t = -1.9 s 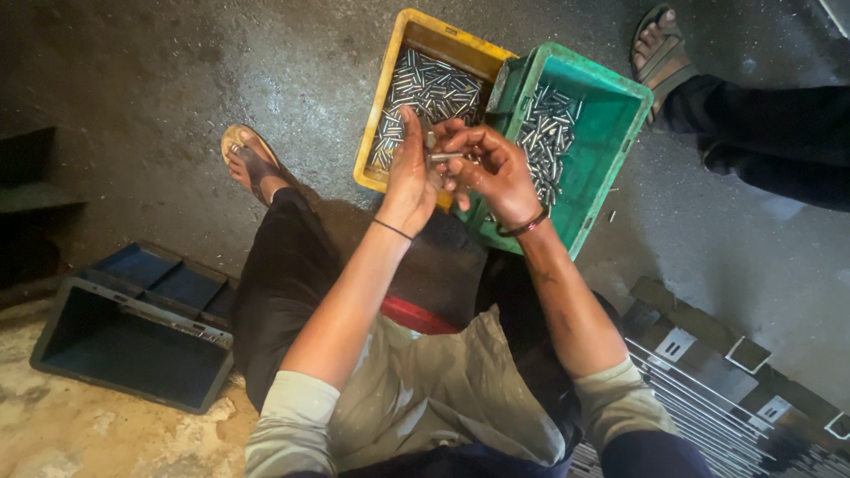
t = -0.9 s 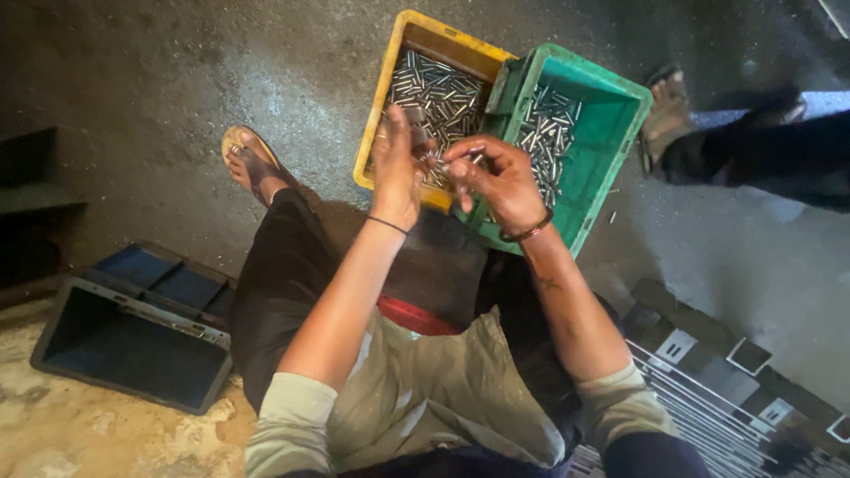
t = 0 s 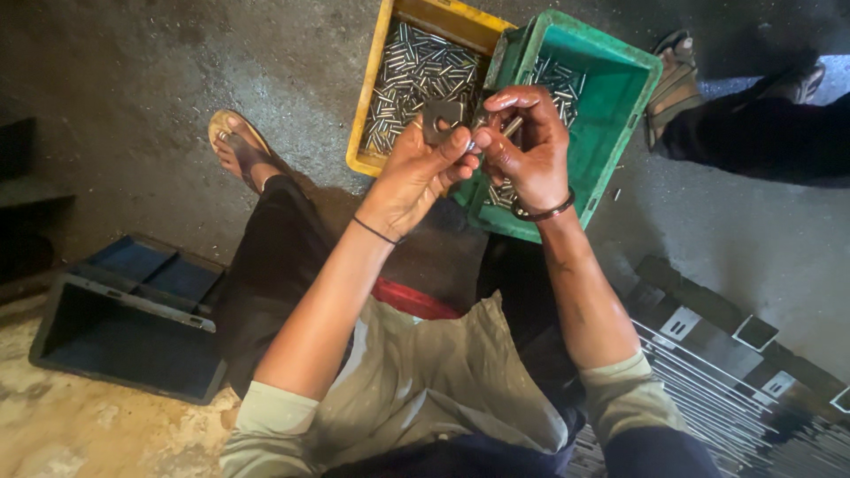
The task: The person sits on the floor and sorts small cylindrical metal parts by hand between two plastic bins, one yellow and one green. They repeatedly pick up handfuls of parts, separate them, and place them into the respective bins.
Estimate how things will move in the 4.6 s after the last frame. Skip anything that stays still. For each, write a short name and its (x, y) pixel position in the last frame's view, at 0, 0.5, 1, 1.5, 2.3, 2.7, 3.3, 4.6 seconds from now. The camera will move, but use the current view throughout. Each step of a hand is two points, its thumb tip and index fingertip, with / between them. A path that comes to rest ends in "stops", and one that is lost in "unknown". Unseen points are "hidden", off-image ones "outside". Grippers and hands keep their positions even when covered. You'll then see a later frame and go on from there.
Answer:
flat metal gauge plate: (442, 118) (439, 120) (406, 95) (422, 69) (426, 63) (427, 65) (421, 68) (463, 92)
few small steel pins: (505, 129) (501, 130) (501, 86) hidden hidden hidden hidden hidden
handful of small steel pins: hidden hidden hidden hidden hidden hidden (506, 165) (594, 125)
left hand: (458, 133)/(455, 124) (457, 136)/(455, 122) (410, 91)/(411, 85) (429, 74)/(429, 68) (428, 72)/(427, 67) (429, 73)/(428, 69) (424, 71)/(423, 66) (456, 103)/(460, 99)
right hand: (477, 134)/(496, 104) (477, 138)/(496, 121) (515, 92)/(518, 80) (516, 102)/(536, 64) (492, 182)/(509, 139) (491, 182)/(504, 138) (491, 164)/(500, 134) (613, 112)/(623, 107)

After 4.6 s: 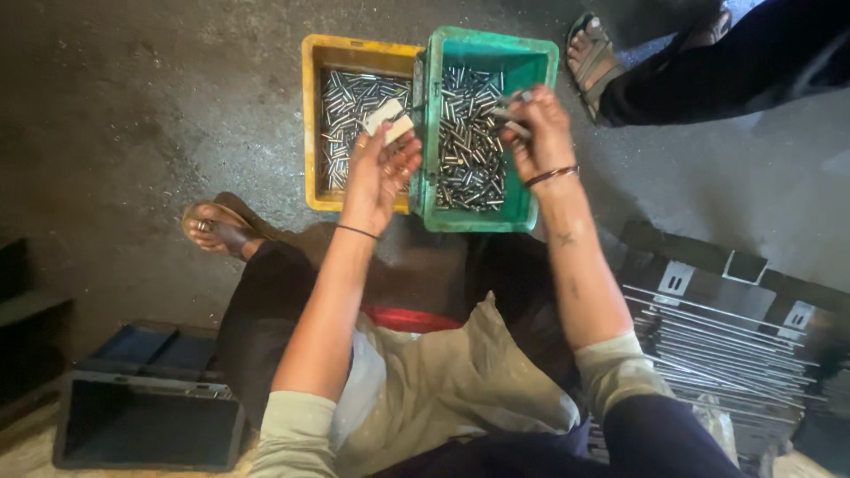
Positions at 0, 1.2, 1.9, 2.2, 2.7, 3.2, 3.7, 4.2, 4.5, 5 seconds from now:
flat metal gauge plate: (388, 121) (393, 120) (372, 120) (380, 136) (380, 146) (382, 153) (368, 144) (382, 146) (367, 149) (372, 152)
handful of small steel pins: (510, 117) (403, 177) (376, 176) (383, 174) (381, 184) stops
left hand: (383, 131)/(388, 128) (383, 131)/(410, 133) (363, 136)/(376, 132) (357, 134)/(380, 145) (357, 140)/(382, 156) (362, 142)/(385, 160) (344, 140)/(366, 154) (361, 147)/(383, 157) (341, 144)/(373, 158) (342, 143)/(375, 160)
right hand: (522, 102)/(529, 96) (388, 174)/(388, 165) (384, 173)/(385, 153) (418, 119)/(417, 92) (406, 151)/(404, 141) (397, 167)/(398, 158) (390, 163)/(389, 159) (386, 174)/(380, 156) (405, 150)/(393, 142) (399, 156)/(390, 150)

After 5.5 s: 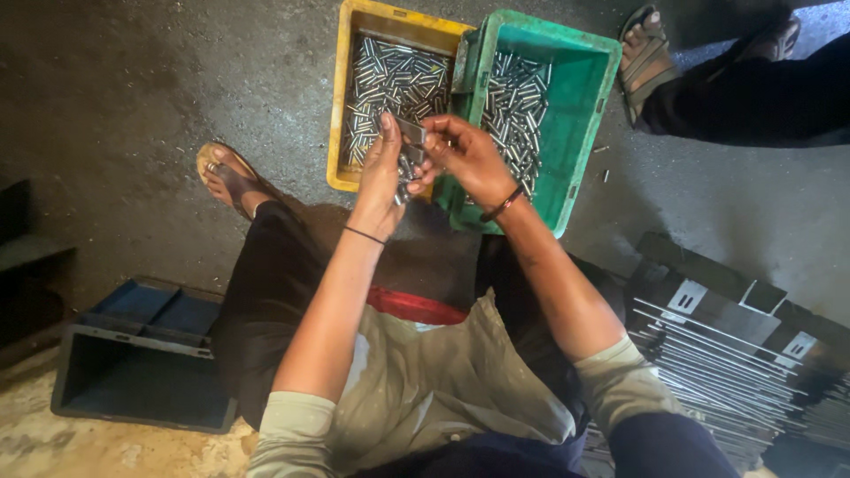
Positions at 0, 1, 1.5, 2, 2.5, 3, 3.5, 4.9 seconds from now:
flat metal gauge plate: (409, 133) (399, 129) (405, 129) (393, 124) (401, 132) (400, 136) stops
left hand: (387, 111)/(424, 136) (372, 116)/(400, 132) (379, 118)/(410, 137) (370, 120)/(395, 125) (371, 114)/(405, 139) (373, 116)/(403, 146) (365, 111)/(397, 139) (363, 115)/(397, 147)
right hand: (429, 141)/(423, 130) (431, 152)/(441, 142) (447, 126)/(433, 139) (408, 167)/(412, 152) (442, 134)/(429, 136) (428, 159)/(424, 146) (456, 133)/(443, 150) (431, 136)/(419, 154)

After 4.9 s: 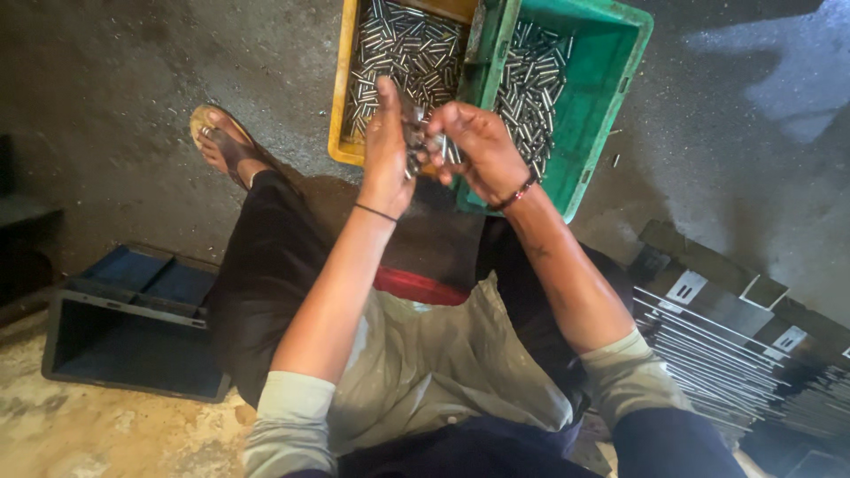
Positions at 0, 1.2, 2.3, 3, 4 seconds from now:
flat metal gauge plate: (412, 117) (422, 186) (425, 218) (437, 202) (447, 195)
handful of small steel pins: (413, 157) (423, 212) (428, 246) (440, 232) (450, 229)
left hand: (376, 86)/(410, 123) (395, 152)/(435, 178) (397, 193)/(430, 209) (400, 184)/(458, 196) (418, 176)/(473, 181)
right hand: (448, 113)/(433, 132) (440, 201)/(430, 188) (503, 227)/(503, 210) (459, 240)/(467, 220) (467, 250)/(460, 234)

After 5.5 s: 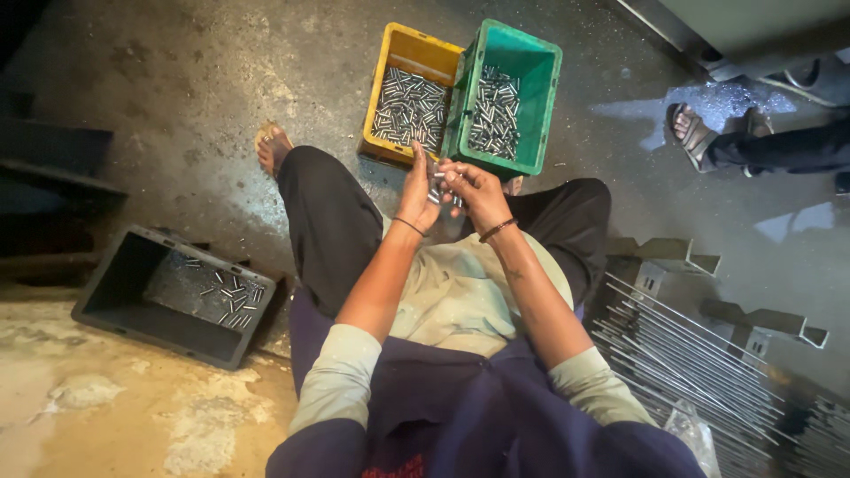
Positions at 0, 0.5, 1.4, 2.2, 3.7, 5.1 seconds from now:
flat metal gauge plate: (433, 166) (427, 163) (433, 163) (432, 171) (413, 160) (420, 169)
handful of small steel pins: (437, 191) (431, 186) (436, 192) (436, 191) (423, 180) (422, 190)
left hand: (412, 145)/(445, 161) (405, 144)/(438, 159) (413, 143)/(446, 161) (412, 144)/(436, 160) (391, 148)/(426, 151) (403, 152)/(438, 162)
right hand: (448, 175)/(440, 171) (473, 165)/(459, 180) (442, 184)/(438, 175) (428, 205)/(436, 199) (455, 123)/(460, 107) (433, 179)/(433, 171)

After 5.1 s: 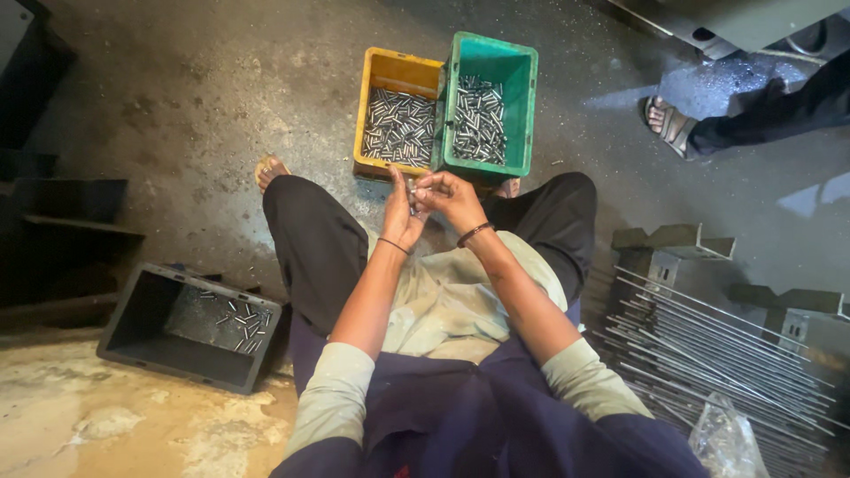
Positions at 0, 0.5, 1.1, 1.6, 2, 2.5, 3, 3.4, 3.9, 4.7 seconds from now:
right hand: (422, 192)/(422, 185) (439, 180)/(436, 182) (430, 191)/(423, 182) (437, 193)/(428, 188) (430, 205)/(435, 196) (434, 200)/(427, 191) (428, 211)/(430, 211) (434, 203)/(429, 197) (452, 190)/(438, 191) (430, 196)/(424, 192)

